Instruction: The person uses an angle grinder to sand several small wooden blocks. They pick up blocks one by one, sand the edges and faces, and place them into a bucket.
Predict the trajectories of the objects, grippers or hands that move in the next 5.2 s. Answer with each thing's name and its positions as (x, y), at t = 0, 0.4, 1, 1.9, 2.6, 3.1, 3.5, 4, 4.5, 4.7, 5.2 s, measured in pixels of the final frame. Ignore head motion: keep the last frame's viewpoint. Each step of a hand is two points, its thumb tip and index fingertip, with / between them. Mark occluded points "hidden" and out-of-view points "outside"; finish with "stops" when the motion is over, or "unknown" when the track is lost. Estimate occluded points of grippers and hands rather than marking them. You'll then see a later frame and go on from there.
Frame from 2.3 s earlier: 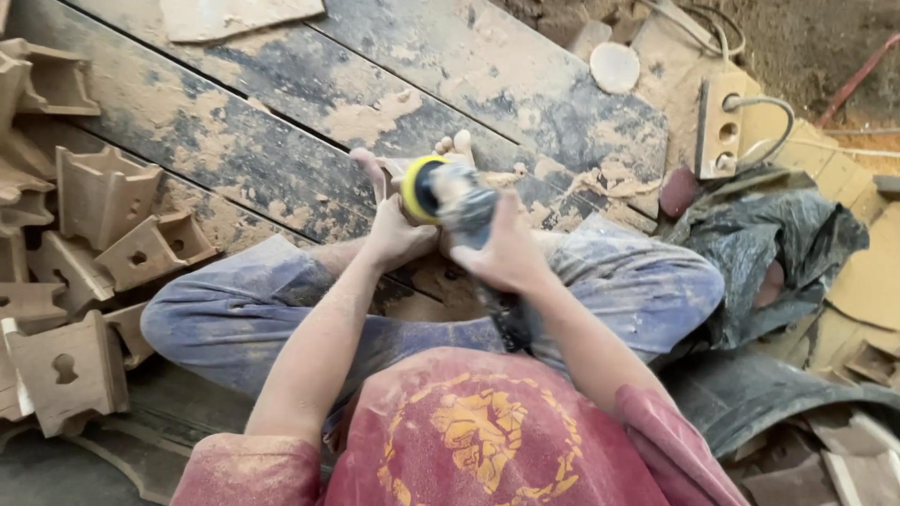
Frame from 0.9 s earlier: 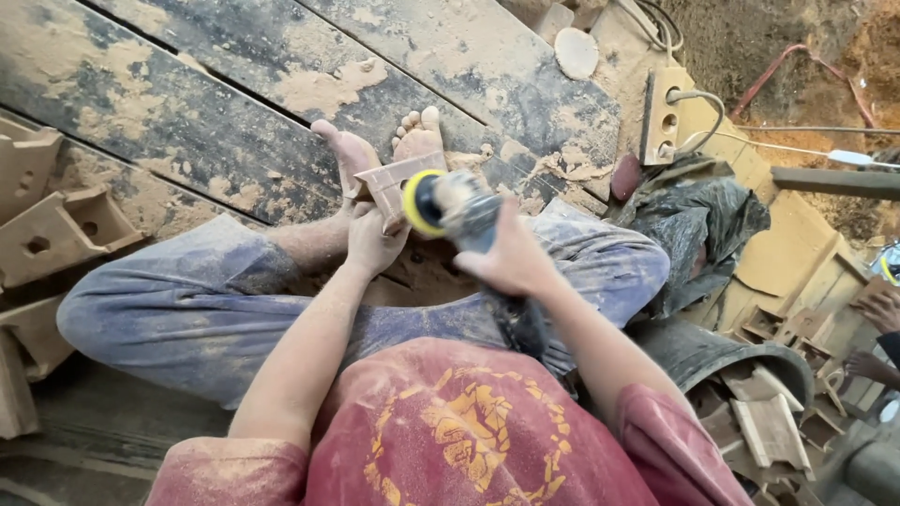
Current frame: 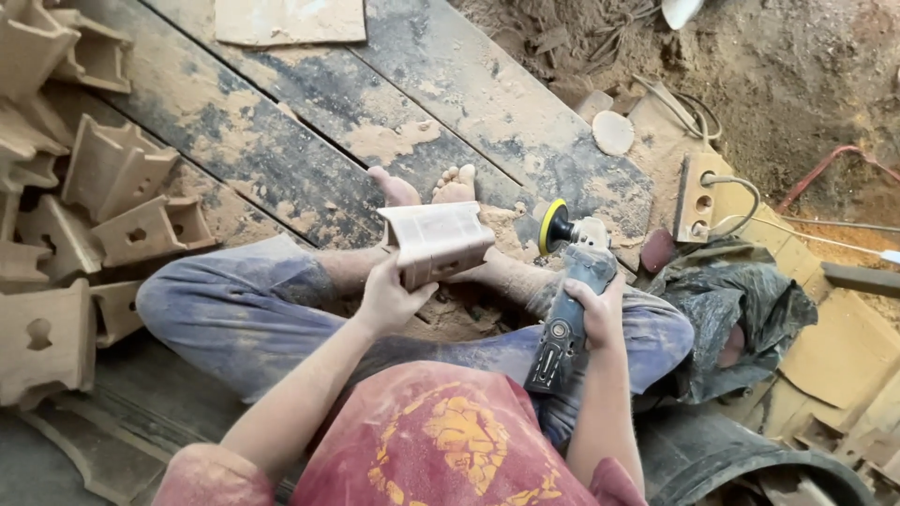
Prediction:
angle grinder: (574, 295) (582, 308) (575, 318) (579, 307) (604, 308) (676, 297) (686, 309) (601, 356) (592, 357) (605, 352) (597, 437)
hollow wooden block: (437, 242) (454, 283) (446, 290) (471, 194) hidden hidden hidden hidden hidden hidden hidden
worn sanding disc: (546, 226) (563, 236) (561, 238) (567, 231) (613, 215) hidden hidden hidden (654, 235) (668, 262) (675, 373)
left hand: (440, 287)/(423, 260) (449, 307)/(429, 283) (400, 279)/(410, 273) (454, 201)/(453, 162) (561, 147)/(558, 121) (587, 341)/(585, 311) (589, 345)/(583, 311) (521, 392)/(542, 380) (564, 454)/(594, 338) (574, 427)/(580, 371) (529, 409)/(552, 374)
right hand: (558, 280)/(591, 271) (582, 291)/(597, 283) (583, 292)/(595, 279) (585, 292)/(600, 272) (615, 287)/(625, 265) unknown

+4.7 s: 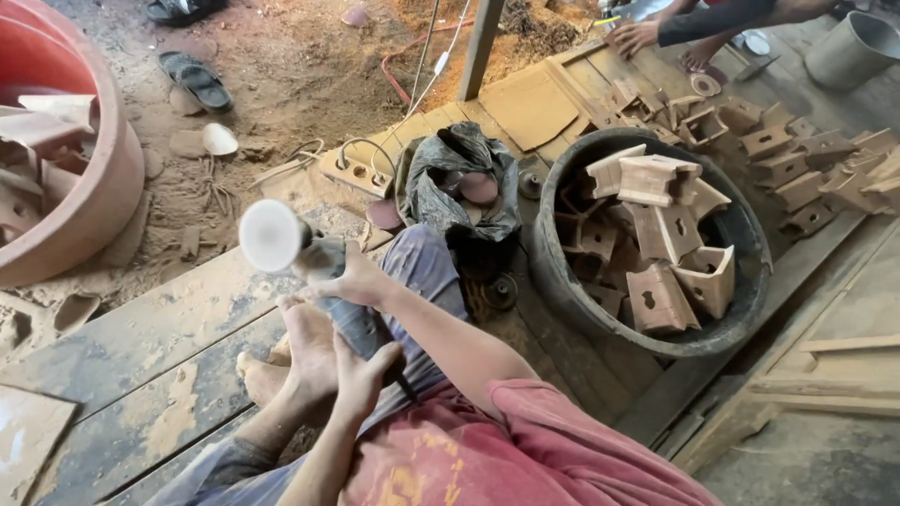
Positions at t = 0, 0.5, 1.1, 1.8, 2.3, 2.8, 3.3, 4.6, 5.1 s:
angle grinder: (342, 298) (415, 326) (422, 329) (414, 326) stops
worn sanding disc: (269, 235) (382, 258) (387, 294) (379, 291) (381, 293) (380, 292) (376, 293) (374, 297) (369, 303)
left hand: (400, 343)/(362, 321) (400, 372)/(386, 339) (319, 319)/(323, 312) (312, 302)/(323, 296) (327, 308)/(339, 300) (340, 309)/(351, 303) (347, 310)/(355, 311) (347, 283)/(342, 269) (343, 281)/(341, 276)
right hand: (309, 295)/(323, 250) (384, 328)/(386, 287) (408, 341)/(399, 292) (393, 337)/(395, 298) stops

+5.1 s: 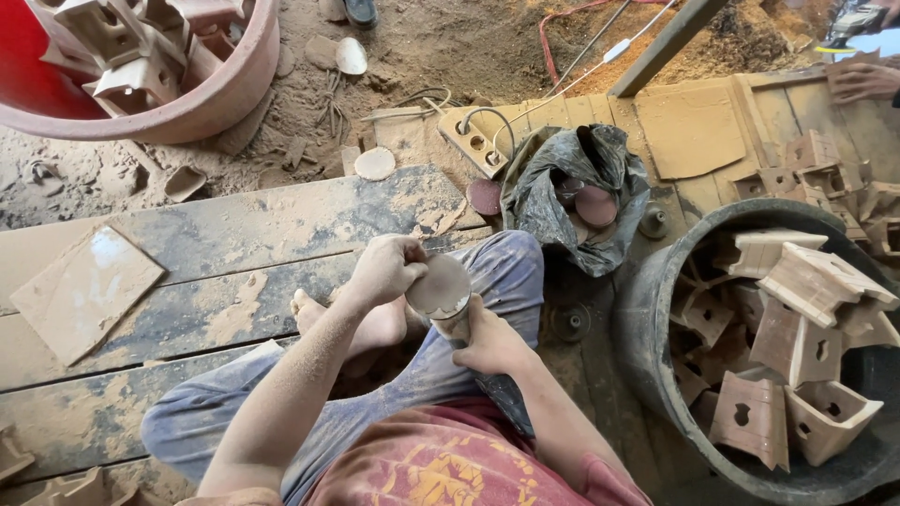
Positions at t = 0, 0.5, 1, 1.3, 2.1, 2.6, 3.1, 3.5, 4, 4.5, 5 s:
angle grinder: (475, 351) (475, 354) (466, 337) (474, 331) (483, 339) (488, 342) (495, 344) (494, 358) stops
worn sanding disc: (437, 285) (467, 336) (475, 121) (450, 84) stops
maroon sanding disc: hidden hidden hidden hidden (583, 202) (590, 202) (603, 192) (480, 266) (468, 278) stops
left hand: (426, 272)/(426, 266) (412, 279)/(421, 286) (443, 141)/(431, 86) (462, 281)/(460, 258) (445, 268)/(451, 246) (452, 272)/(451, 241) (453, 272)/(444, 243) (422, 262)/(434, 242) (433, 257)/(446, 240) (456, 268)/(461, 245) (461, 282)/(463, 241)
right hand: (458, 356)/(466, 315) (452, 352)/(459, 313) (450, 354)/(460, 312) (459, 350)/(472, 305) (574, 214)/(584, 208) (585, 208)/(585, 214) (606, 211)/(611, 215) (500, 265)/(506, 279) (485, 277)/(491, 287) (497, 289)/(484, 287) (482, 277)/(490, 258)

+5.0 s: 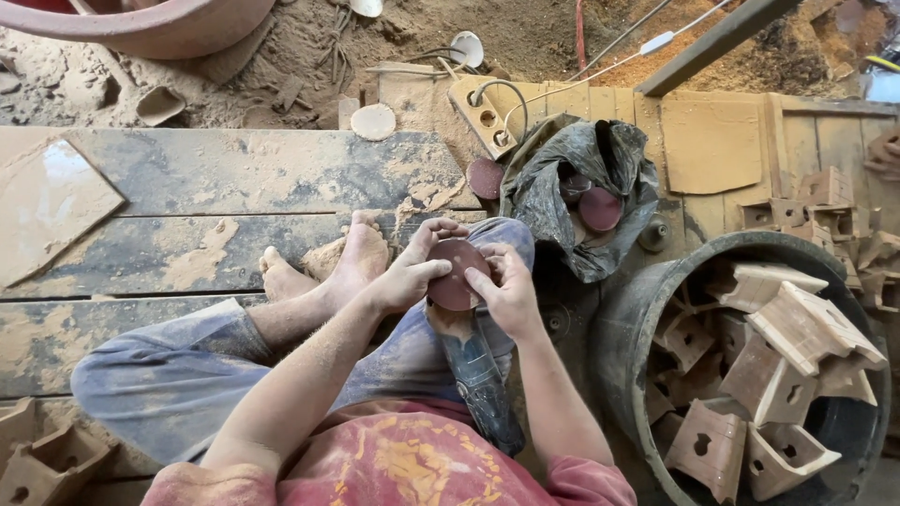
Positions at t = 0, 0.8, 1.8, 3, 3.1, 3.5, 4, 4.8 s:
maroon sanding disc: (456, 274) (427, 267) (454, 282) (463, 288) (458, 285) (463, 287) (426, 286) (426, 296)
hollow wooden block: (813, 330) (813, 330) (813, 330) (813, 330) (813, 330) (813, 330) (809, 334) (441, 183)
left hand: (448, 270)/(457, 227) (435, 276)/(433, 223) (480, 307)/(459, 273) (486, 313)/(468, 279) (484, 309)/(464, 273) (489, 315)/(472, 271) (458, 309)/(431, 280) (437, 325)/(432, 271)
right hand: (471, 269)/(483, 250) (405, 288)/(444, 204) (740, 437)/(775, 447) (761, 369)/(794, 383) (786, 400)/(825, 410) (817, 467)/(853, 497) (780, 353)/(876, 376) (451, 198)/(464, 158)

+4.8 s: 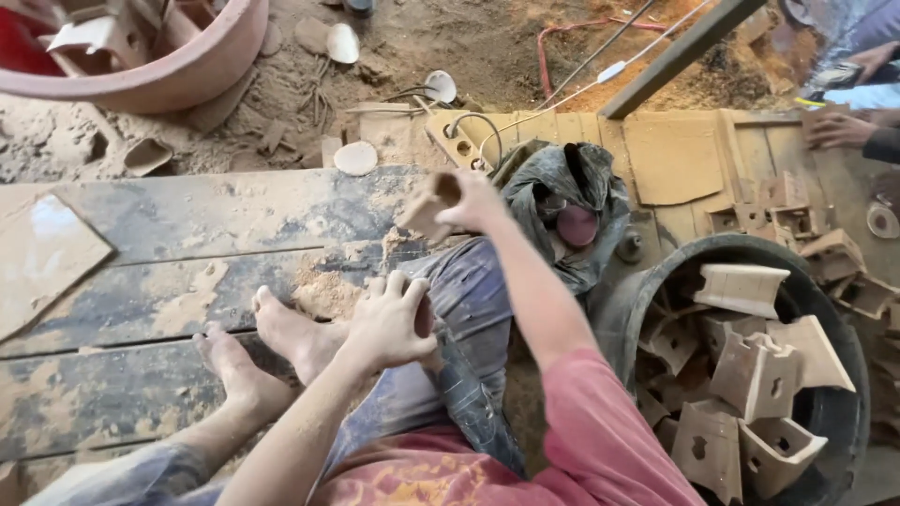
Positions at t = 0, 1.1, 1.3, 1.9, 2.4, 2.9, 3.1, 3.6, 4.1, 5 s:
angle grinder: (461, 387) (459, 370) (455, 374) (441, 364) (450, 365) (455, 366) (451, 366) (453, 369) stops
maroon sanding disc: (422, 315) (417, 303) (414, 309) (388, 339) (390, 318) (393, 322) (388, 321) (392, 318) (400, 321) (398, 322)
hollow wooden block: (755, 374) (723, 335) (643, 274) (366, 254) (381, 247) stops
left hand: (434, 342)/(426, 291) (437, 326)/(426, 280) (433, 332)/(427, 284) (406, 360)/(391, 315) (411, 345)/(397, 301) (413, 343)/(400, 300) (410, 344)/(396, 301) (412, 342)/(401, 300) (418, 341)/(404, 300) (423, 349)/(403, 304)
right hand: (440, 220)/(450, 182) (721, 329)/(781, 312) (629, 276)/(693, 231) (344, 277)/(335, 254) (709, 265)/(759, 280) (700, 292)/(757, 313) (702, 308)/(724, 287) (663, 307)/(677, 271) (680, 297)/(695, 280) (688, 294)/(703, 282)

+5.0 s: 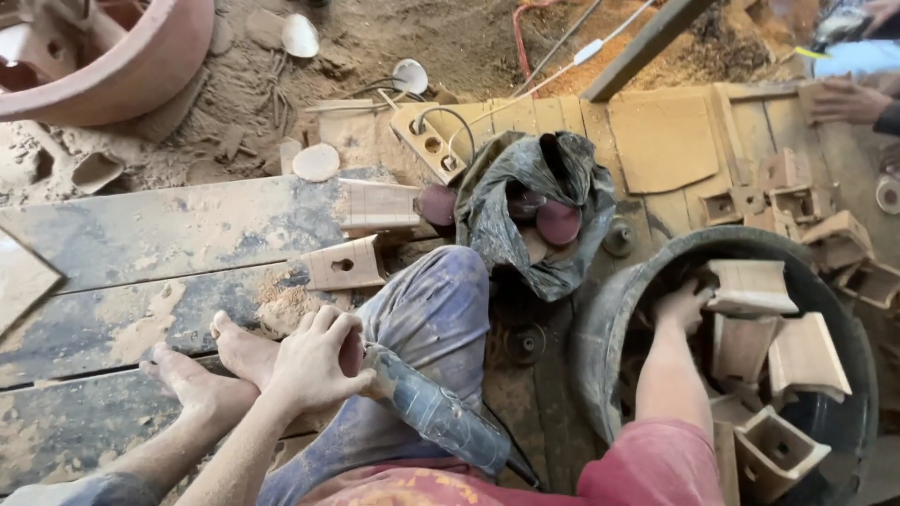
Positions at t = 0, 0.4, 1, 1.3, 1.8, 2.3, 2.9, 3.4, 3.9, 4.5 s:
angle grinder: (418, 403) (418, 397) (419, 402) (416, 399) (401, 401) (387, 391) stops
maroon sanding disc: (350, 351) (349, 341) (342, 354) (340, 364) (313, 382) (303, 363) stops
bunch of three wooden blocks: hidden (701, 295) (759, 316) (698, 212) (486, 242) (484, 267) stops
pair of wooden blocks: hidden hidden hidden hidden hidden hidden (672, 388) (682, 371) (704, 402) (590, 279)
left hand: (378, 380)/(356, 331) (371, 366)/(358, 323) (364, 381)/(350, 334) (358, 388)/(347, 340) (338, 405)/(323, 357) (335, 387)/(312, 338) (341, 390)/(322, 340) (329, 396)/(310, 346) (331, 392)/(314, 344) (334, 395)/(318, 343)
right hand: (671, 294)/(687, 280) (654, 296)/(674, 289) (714, 343)/(736, 328) (773, 217)/(733, 201) (501, 258)/(486, 249) (660, 309)/(690, 306) (617, 359)/(653, 334) (704, 371)/(709, 373) (732, 407)/(734, 416) (650, 311)/(646, 303)

